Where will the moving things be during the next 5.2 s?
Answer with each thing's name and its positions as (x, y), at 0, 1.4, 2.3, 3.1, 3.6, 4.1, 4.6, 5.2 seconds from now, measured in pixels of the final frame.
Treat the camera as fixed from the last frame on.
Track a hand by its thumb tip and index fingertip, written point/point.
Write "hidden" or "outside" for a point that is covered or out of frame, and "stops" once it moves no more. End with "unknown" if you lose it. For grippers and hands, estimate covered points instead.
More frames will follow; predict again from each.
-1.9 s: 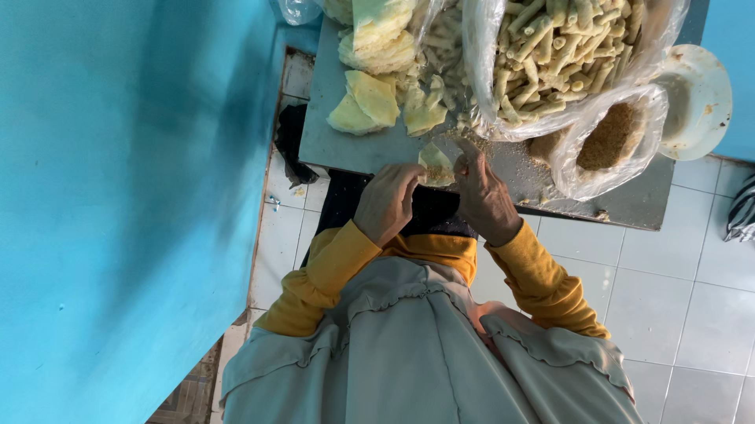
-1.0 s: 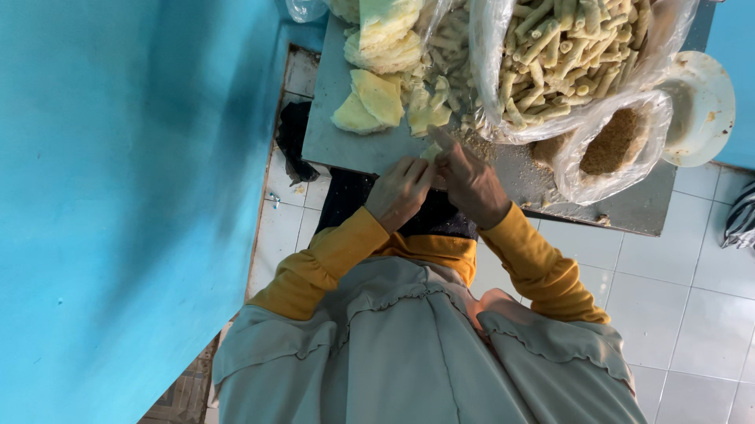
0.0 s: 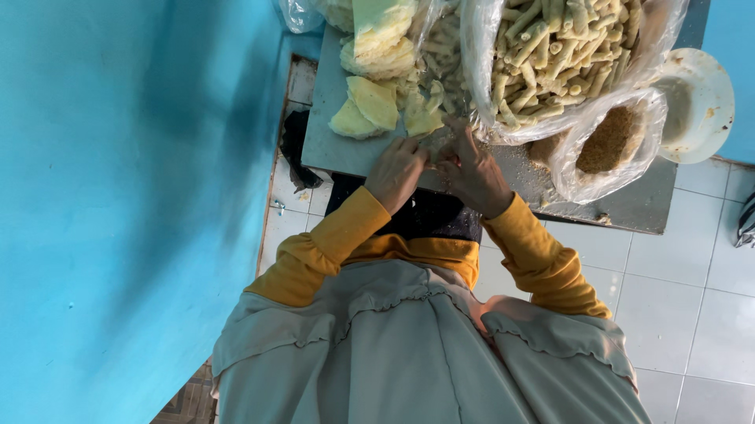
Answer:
thin pale yellow pastry wrapper: hidden hidden (427, 144) (427, 155) (427, 162) stops
left hand: (424, 164)/(424, 158) (371, 131)/(366, 123) (420, 158)/(426, 157) (371, 112)/(368, 99) (402, 164)/(401, 144) (412, 190)/(413, 179) stops
right hand: (440, 165)/(444, 121) (421, 113)/(406, 89) (438, 171)/(455, 137) (500, 151)/(512, 134) (535, 199)/(540, 190) (600, 189)/(642, 173) (617, 212)/(622, 197) (582, 232)/(561, 211)

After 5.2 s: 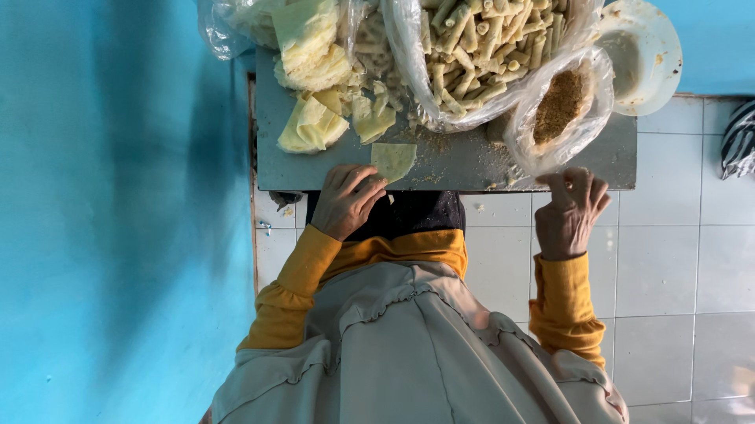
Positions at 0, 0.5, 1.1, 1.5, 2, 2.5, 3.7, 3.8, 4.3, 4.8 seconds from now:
thin pale yellow pastry wrapper: (393, 160) (395, 160) (397, 142) (398, 166) stops
left hand: (384, 192)/(381, 182) (384, 188)/(380, 179) (385, 147)/(384, 144) (382, 177)/(386, 171) (385, 189)/(385, 180) (383, 189)/(385, 179) (374, 192)/(371, 184) (375, 192)/(372, 184) (381, 188)/(377, 181) (381, 185)/(378, 183)
right hand: (560, 198)/(535, 181) (432, 169)/(406, 145) (411, 134)/(410, 91) (428, 174)/(409, 147) (416, 167)/(393, 142) (425, 180)/(400, 165) (530, 109)/(547, 89) (547, 99)/(558, 91) (399, 172)/(397, 159) (417, 189)/(411, 174)

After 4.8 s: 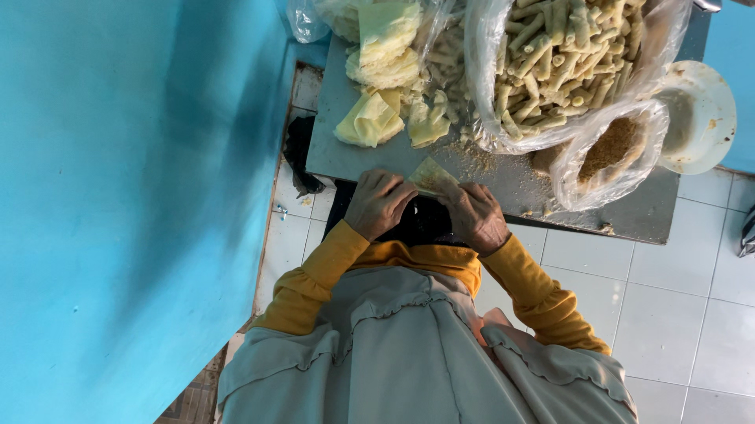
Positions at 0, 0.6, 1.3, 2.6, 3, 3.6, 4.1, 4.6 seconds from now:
thin pale yellow pastry wrapper: (431, 179) (433, 180) (433, 172) (432, 168) (432, 168) (431, 161) (432, 152) (431, 161)
left hand: (413, 193)/(411, 189) (422, 201)/(423, 184) (424, 186)/(425, 180) (423, 181)/(423, 171) (425, 187)/(422, 161) (372, 142)/(368, 114) (379, 143)/(375, 117) (382, 139)/(375, 127)
right hand: (446, 204)/(444, 187) (450, 197)/(450, 180) (437, 183)/(442, 136) (443, 174)/(453, 126) (446, 181)/(442, 146) (445, 165)/(444, 123) (463, 174)/(445, 129) (438, 169)/(443, 125)

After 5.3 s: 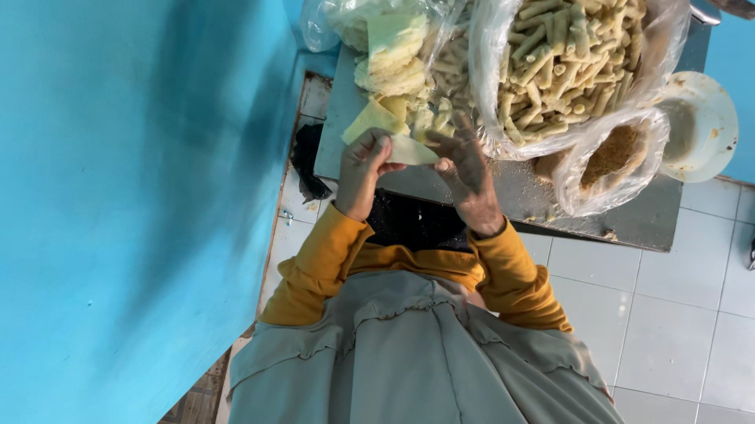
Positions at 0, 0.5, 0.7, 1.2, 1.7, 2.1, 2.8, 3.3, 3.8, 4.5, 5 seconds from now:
thin pale yellow pastry wrapper: (408, 151) (429, 175) (426, 182) (438, 179) (439, 182) (438, 181) (440, 184) (442, 184) (440, 182) (432, 185) (443, 181)
left hand: (385, 139)/(393, 151) (442, 189)/(431, 157) (407, 180)/(413, 162) (421, 201)/(419, 187) (416, 203)/(422, 193) (417, 203)/(422, 190) (423, 205)/(428, 194) (419, 204)/(424, 192) (416, 200)/(417, 191) (420, 189)/(412, 184) (425, 187)/(419, 183)
right hand: (441, 163)/(460, 114) (477, 163)/(499, 121) (488, 183)/(506, 147) (467, 187)/(466, 158) (587, 254)/(573, 227) (589, 248)/(568, 227) (458, 185)/(444, 156) (502, 205)/(482, 195) (584, 140)/(608, 127) (443, 188)/(444, 172) (473, 186)/(475, 160)

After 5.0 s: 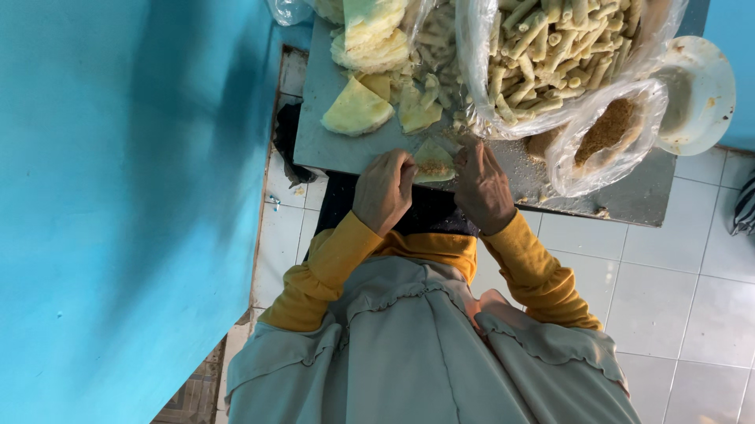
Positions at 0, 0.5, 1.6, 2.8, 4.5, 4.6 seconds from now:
left hand: (414, 170)/(408, 165) (423, 186)/(430, 166) (426, 178)/(428, 163) (419, 165)/(422, 155) (326, 117)/(324, 94) (323, 118)/(323, 95)
right hand: (464, 166)/(465, 139) (458, 171)/(452, 134) (436, 166)/(434, 125) (441, 160)/(444, 110) (536, 46)/(529, 12) (420, 117)/(399, 96)

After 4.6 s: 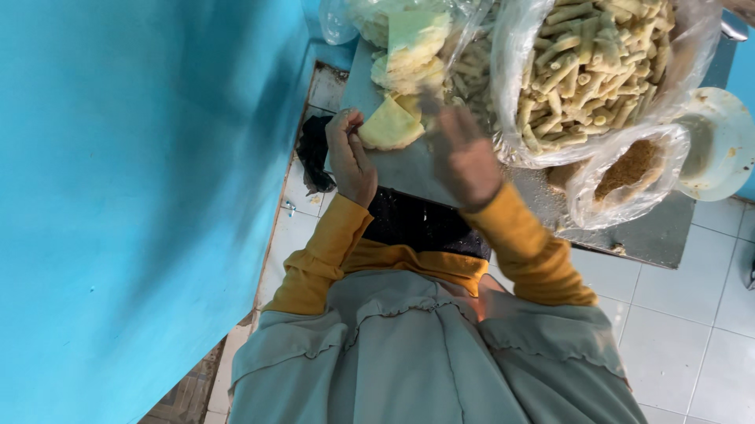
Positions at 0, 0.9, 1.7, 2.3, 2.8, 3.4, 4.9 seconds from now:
thin pale yellow pastry wrapper: hidden (484, 102) (454, 185) (479, 190) (436, 174) (434, 178) (440, 181)
thin pale yellow pastry wrapper: hidden hidden hidden (419, 180) (395, 122) (394, 156) (394, 156)
left hand: (351, 132)/(354, 110) (385, 128)/(385, 112) (442, 187)/(449, 164) (404, 174)/(413, 169) (388, 136)/(390, 109) (424, 205)/(424, 192) (418, 207)/(425, 196)
right hand: (445, 139)/(428, 118) (507, 116)/(524, 82) (465, 191)/(481, 164) (502, 198)/(511, 173) (469, 209)/(457, 194) (590, 254)/(578, 230) (469, 199)/(444, 169)

